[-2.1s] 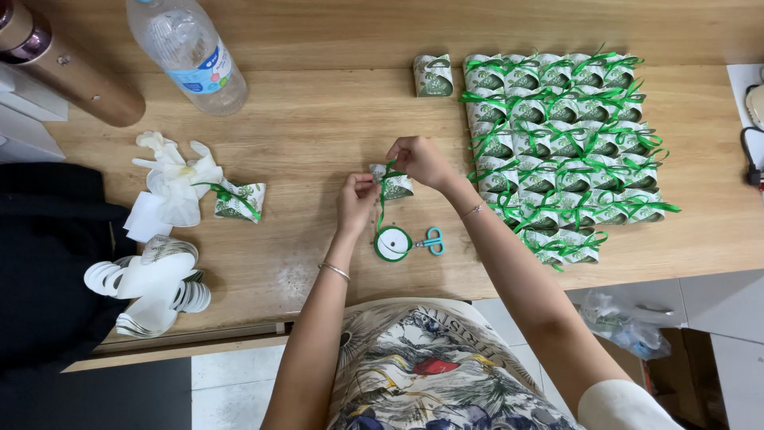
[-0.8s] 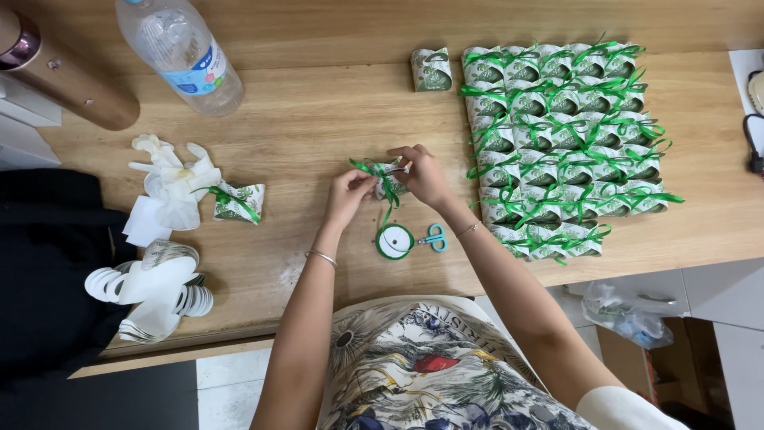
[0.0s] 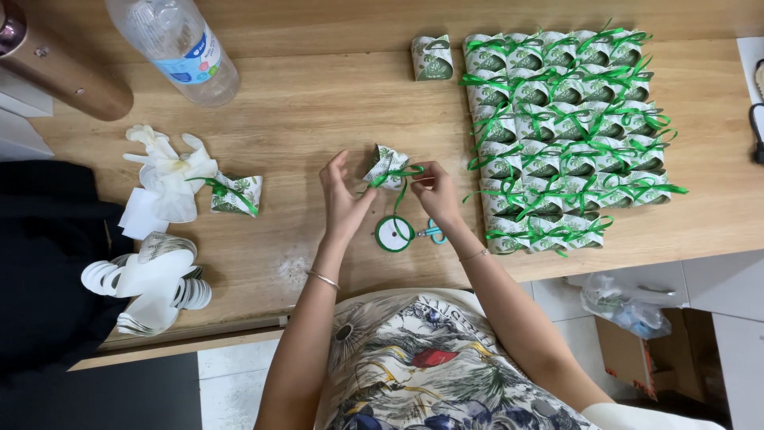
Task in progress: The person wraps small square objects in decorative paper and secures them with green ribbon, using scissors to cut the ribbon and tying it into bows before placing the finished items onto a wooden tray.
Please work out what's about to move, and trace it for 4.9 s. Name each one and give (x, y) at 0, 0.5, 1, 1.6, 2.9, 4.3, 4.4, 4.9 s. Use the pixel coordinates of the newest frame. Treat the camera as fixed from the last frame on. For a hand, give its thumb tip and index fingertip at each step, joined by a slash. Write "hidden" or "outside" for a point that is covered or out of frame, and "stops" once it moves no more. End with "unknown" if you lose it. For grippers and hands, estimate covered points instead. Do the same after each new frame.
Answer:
left hand: (374, 186)/(345, 151) (384, 182)/(377, 179) (395, 191)/(380, 182) (387, 180)/(382, 179) (381, 199)/(382, 199) (383, 189)/(374, 176) (377, 189)/(371, 181) (368, 197)/(368, 194)
right hand: (414, 183)/(415, 169) (405, 175)/(405, 158) (394, 168)/(382, 153) (417, 222)/(406, 211) (393, 164)/(387, 152) (396, 173)/(390, 165) (396, 170)/(392, 163) (403, 162)/(396, 157)

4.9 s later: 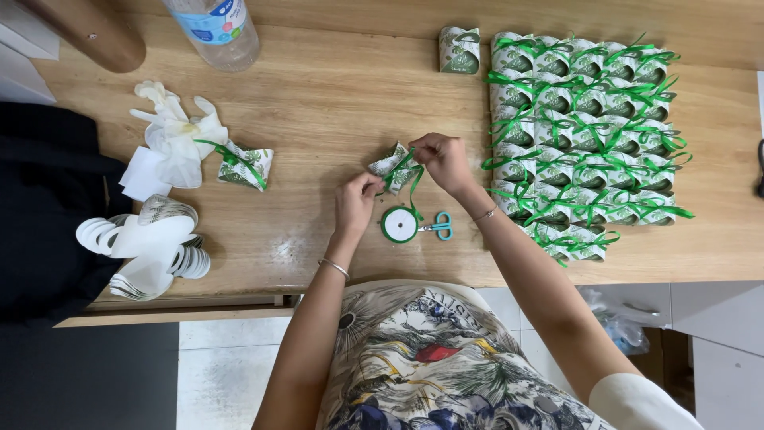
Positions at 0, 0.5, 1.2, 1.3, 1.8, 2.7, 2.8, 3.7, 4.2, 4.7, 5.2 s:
left hand: (379, 182)/(379, 179) (385, 195)/(356, 164) (380, 198)/(355, 170) (377, 201)/(353, 170) (367, 220)/(347, 198) (388, 171)/(382, 165) (388, 172)/(382, 166) (389, 171)/(384, 166) (396, 181)/(382, 155) (396, 168)/(391, 165) (394, 166)/(386, 163)
right hand: (418, 151)/(412, 145) (417, 152)/(413, 139) (408, 170)/(389, 159) (412, 169)/(390, 159) (405, 164)/(396, 157) (396, 165)/(402, 160) (397, 165)/(401, 166) (401, 164)/(405, 160) (405, 177)/(417, 162) (410, 172)/(413, 169) (432, 170)/(433, 170)

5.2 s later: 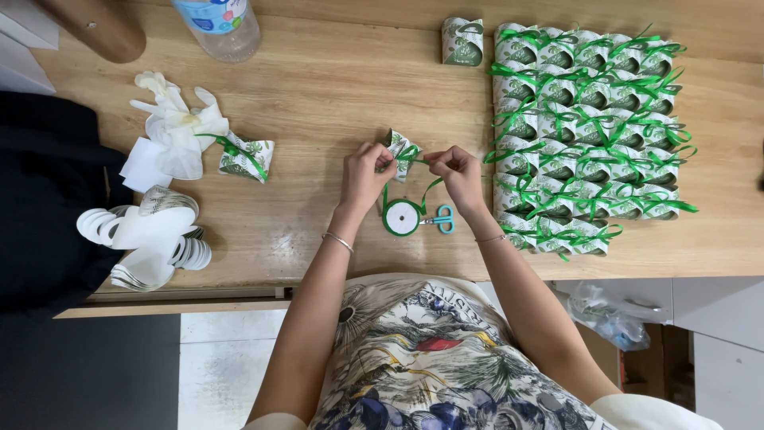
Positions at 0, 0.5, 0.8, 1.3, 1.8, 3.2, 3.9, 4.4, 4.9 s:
left hand: (396, 161)/(389, 158) (382, 167)/(370, 157) (380, 155)/(378, 153) (384, 163)/(377, 154) (385, 165)/(376, 161) (376, 160)/(370, 147) (388, 169)/(379, 156) (402, 158)/(401, 149) (398, 166)/(390, 151)
right hand: (434, 165)/(435, 165) (406, 152)/(417, 143) (403, 145)/(406, 145) (410, 149)/(411, 144) (404, 141)/(404, 154) (404, 151)/(409, 145) (410, 152)/(409, 149) (422, 145)/(429, 141) (417, 151)/(411, 138)

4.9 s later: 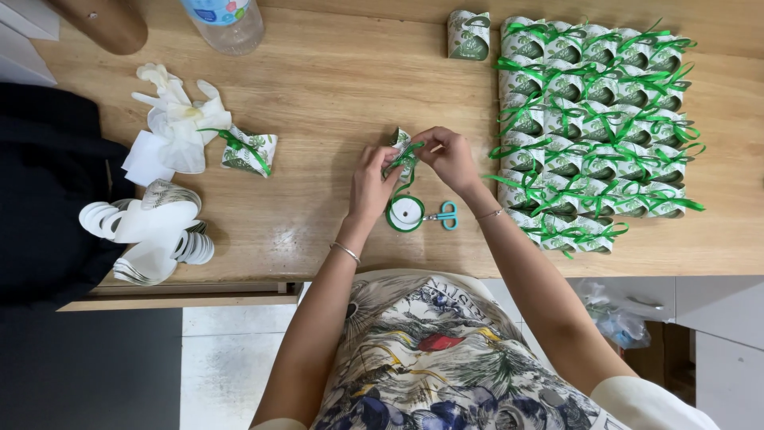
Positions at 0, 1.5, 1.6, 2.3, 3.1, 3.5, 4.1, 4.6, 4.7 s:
small teal-handled scissors: (443, 216) (443, 216) (443, 216) (443, 216) (443, 216) (442, 214) (468, 205) (436, 177) (431, 185)
left hand: (402, 167)/(395, 152) (403, 148)/(396, 143) (398, 149)/(392, 143) (389, 162)/(377, 148) (380, 190)/(363, 164) (391, 188)/(379, 177) (410, 192)/(395, 187) (405, 197)/(403, 193) (403, 202)/(405, 199)
right hand: (421, 152)/(416, 138) (410, 154)/(417, 133) (411, 154)/(416, 136) (413, 148)/(414, 132) (433, 165)/(436, 150) (450, 221)/(449, 210) (477, 212)/(484, 202) (444, 187)/(452, 170) (439, 192)/(447, 177)

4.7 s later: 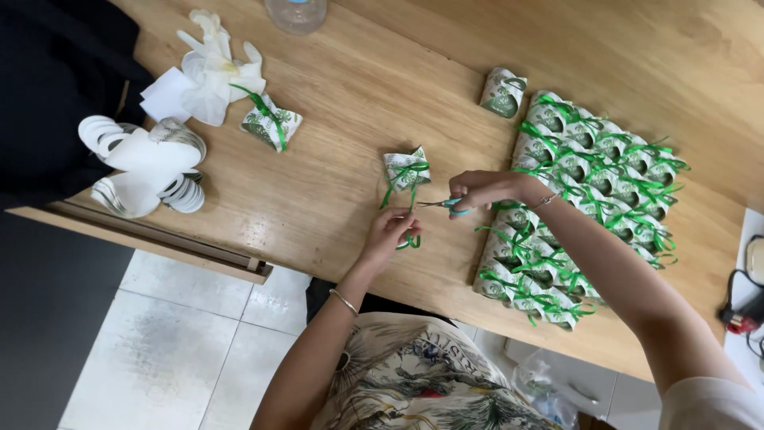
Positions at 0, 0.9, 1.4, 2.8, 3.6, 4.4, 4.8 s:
green and white paper gift box: (407, 168) (407, 168) (407, 168) (432, 165) (604, 295) (587, 322) (591, 320)
small teal-handled scissors: (446, 204) (436, 205) (438, 204) (437, 235) (465, 244) stops
left hand: (410, 217)/(412, 215) (409, 228)/(415, 230) (407, 228)/(413, 233) (444, 146)/(442, 143) (656, 294)/(655, 289) (567, 377)/(564, 353) (563, 361)/(565, 330)
right hand: (450, 214)/(460, 204) (443, 210)/(454, 194) (447, 204)/(457, 188) (445, 239)/(446, 230) (682, 311)/(690, 303) (632, 343)/(637, 337) (625, 336)/(631, 331)

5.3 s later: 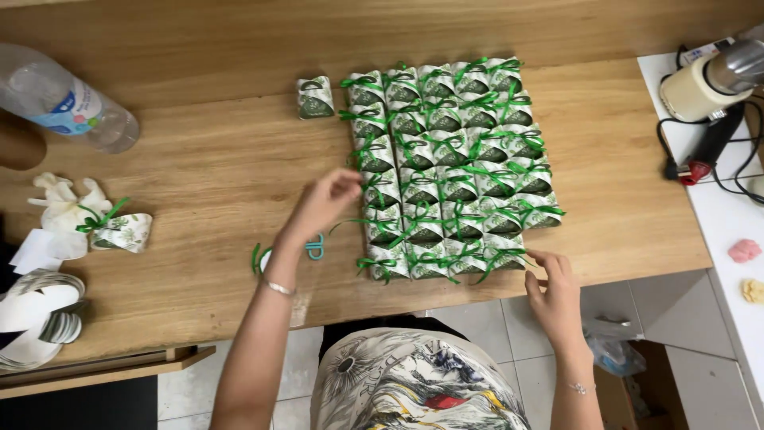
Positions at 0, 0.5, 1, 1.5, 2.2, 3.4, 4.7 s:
green and white paper gift box: (315, 98) (320, 94) (296, 144) (266, 205) (235, 208) stops
spool of green ribbon: (265, 262) (265, 262) (265, 262) (268, 253) (275, 270) (316, 253) (293, 256)
left hand: (357, 190)/(359, 179) (313, 85)/(314, 70) (294, 132)/(289, 127) (268, 201)/(264, 197) (265, 288)/(258, 239) (135, 266)/(148, 275) (147, 261)/(149, 239)
right hand: (527, 273)/(527, 250) (450, 292)/(450, 279) (372, 288)/(368, 279) (266, 274)/(252, 254) (261, 272)/(262, 254) (312, 252)/(304, 242) (266, 233)/(264, 234)

